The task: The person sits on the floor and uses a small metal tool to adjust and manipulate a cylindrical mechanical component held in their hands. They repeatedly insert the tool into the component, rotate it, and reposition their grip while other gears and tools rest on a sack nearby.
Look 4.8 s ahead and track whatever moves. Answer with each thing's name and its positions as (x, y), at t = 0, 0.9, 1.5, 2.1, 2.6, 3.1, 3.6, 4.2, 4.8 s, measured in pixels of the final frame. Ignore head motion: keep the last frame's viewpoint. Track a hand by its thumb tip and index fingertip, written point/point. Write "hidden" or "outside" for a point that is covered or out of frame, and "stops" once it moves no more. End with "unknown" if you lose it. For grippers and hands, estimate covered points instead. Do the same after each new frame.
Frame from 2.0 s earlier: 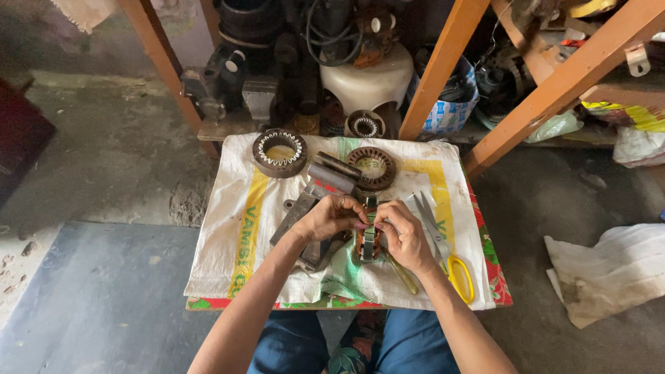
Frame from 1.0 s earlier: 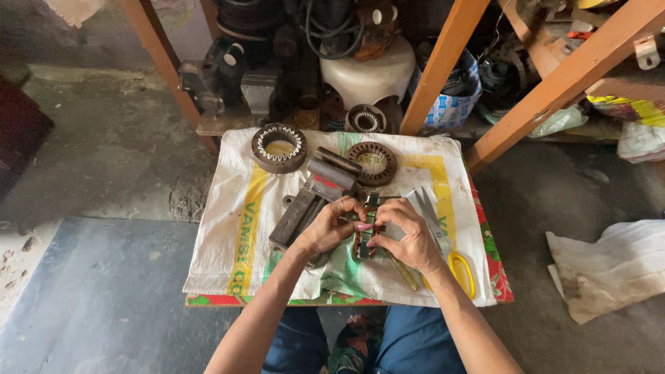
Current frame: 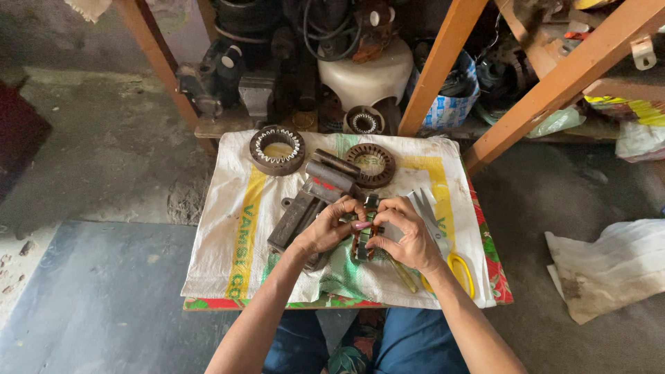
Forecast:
left hand: (367, 225)/(364, 223) (364, 221)/(361, 219) (367, 228)/(358, 221) (360, 223)/(360, 221) (367, 240)/(363, 215) (371, 241)/(356, 202) (371, 238)/(361, 206) (357, 221)/(359, 208) (360, 221)/(362, 212)
right hand: (366, 245)/(377, 223) (370, 228)/(378, 223) (373, 225)/(379, 219) (372, 230)/(378, 222) (365, 235)/(377, 218) (367, 236)/(377, 217) (367, 236)/(378, 216) (369, 224)/(372, 217) (365, 220)/(368, 216)

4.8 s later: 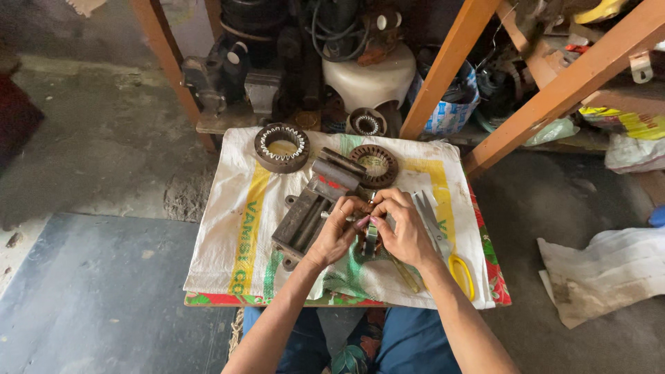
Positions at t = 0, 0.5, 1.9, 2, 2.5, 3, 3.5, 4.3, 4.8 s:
right hand: (373, 220)/(376, 216) (379, 225)/(376, 217) (386, 212)/(386, 202) (386, 209)/(384, 202) (385, 206)/(383, 202) (384, 215)/(384, 212) (382, 226)/(383, 218) (387, 220)/(385, 207) (385, 219)/(384, 213)

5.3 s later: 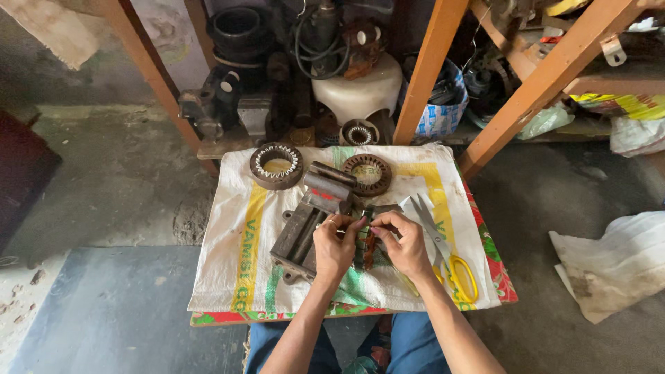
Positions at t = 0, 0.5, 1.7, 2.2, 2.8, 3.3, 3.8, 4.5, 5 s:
left hand: (360, 222)/(357, 224) (363, 232)/(360, 221) (356, 235)/(357, 232) (355, 241)/(357, 229) (354, 239)/(358, 228) (349, 234)/(352, 231) (347, 230)/(351, 230) (357, 240)/(353, 226) (370, 251)/(352, 227)
right hand: (376, 229)/(375, 224) (383, 233)/(375, 226) (368, 235)/(366, 227) (371, 235)/(364, 227) (369, 235)/(362, 228) (366, 233)/(362, 228) (371, 236)/(360, 230) (371, 235)/(361, 226) (375, 238)/(370, 231)

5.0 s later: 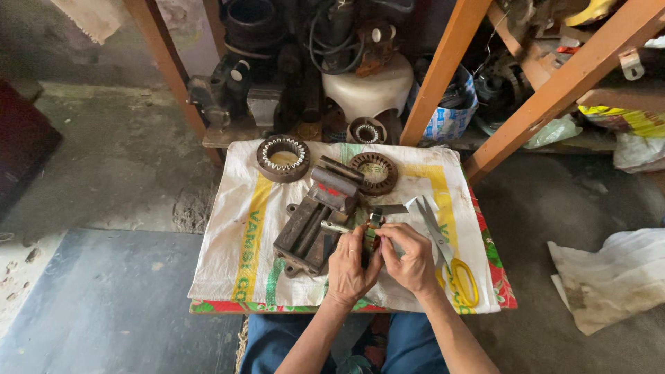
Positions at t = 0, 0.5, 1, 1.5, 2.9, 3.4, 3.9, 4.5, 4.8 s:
screwdriver with translucent yellow handle: (413, 284) (413, 284) (413, 284) (413, 284) (413, 284) (413, 284) (393, 253) (405, 260) (410, 264)
right hand: (385, 237)/(380, 229) (373, 234)/(372, 227) (372, 235)/(371, 227) (374, 238)/(376, 229) (377, 237)/(380, 232) (402, 229)/(394, 222) (389, 256)/(395, 250) (411, 242)/(399, 232) (420, 246)/(409, 237)

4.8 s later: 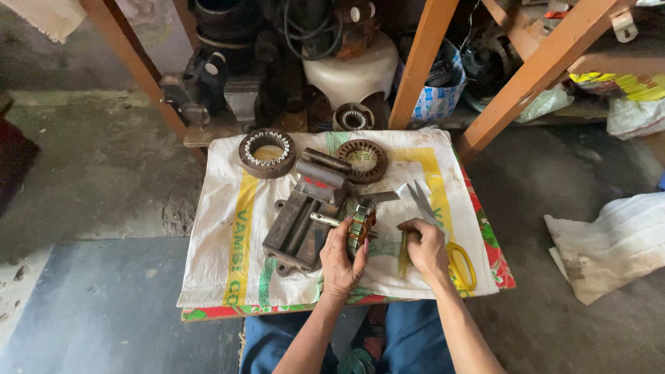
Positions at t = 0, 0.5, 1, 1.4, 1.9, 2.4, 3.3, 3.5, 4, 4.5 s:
small white insulation paper strip: hidden hidden hidden (399, 209) (362, 212) (364, 217) (376, 218) (360, 219) (353, 230) (351, 225)
right hand: (413, 235)/(401, 227) (393, 245)/(393, 231) (394, 230)/(402, 228) (394, 215)/(396, 203) (358, 215)/(355, 207) (359, 218)/(357, 215) (374, 218)/(372, 215) (365, 221)/(362, 216) (366, 236)/(357, 227) (362, 233)/(354, 221)

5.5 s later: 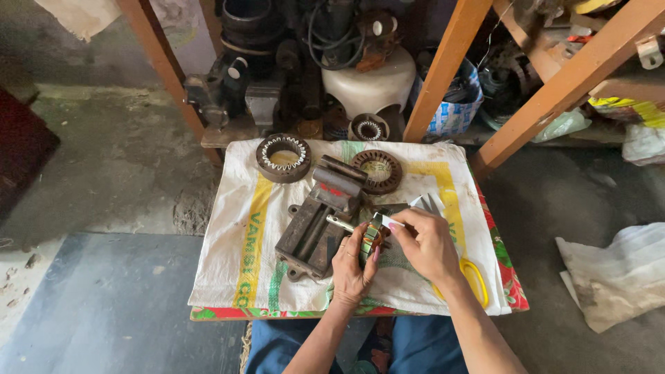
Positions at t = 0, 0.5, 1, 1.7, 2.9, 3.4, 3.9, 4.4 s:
small white insulation paper strip: (392, 221) (376, 220) (372, 224) (385, 231) (374, 228) (382, 236) (373, 219) (371, 222)
right hand: (393, 223)/(393, 220) (379, 221)/(375, 215) (380, 223)/(372, 218) (393, 233)/(389, 227) (380, 232)/(385, 235) (387, 237)/(385, 232) (379, 218)/(375, 215) (376, 224)/(371, 217)

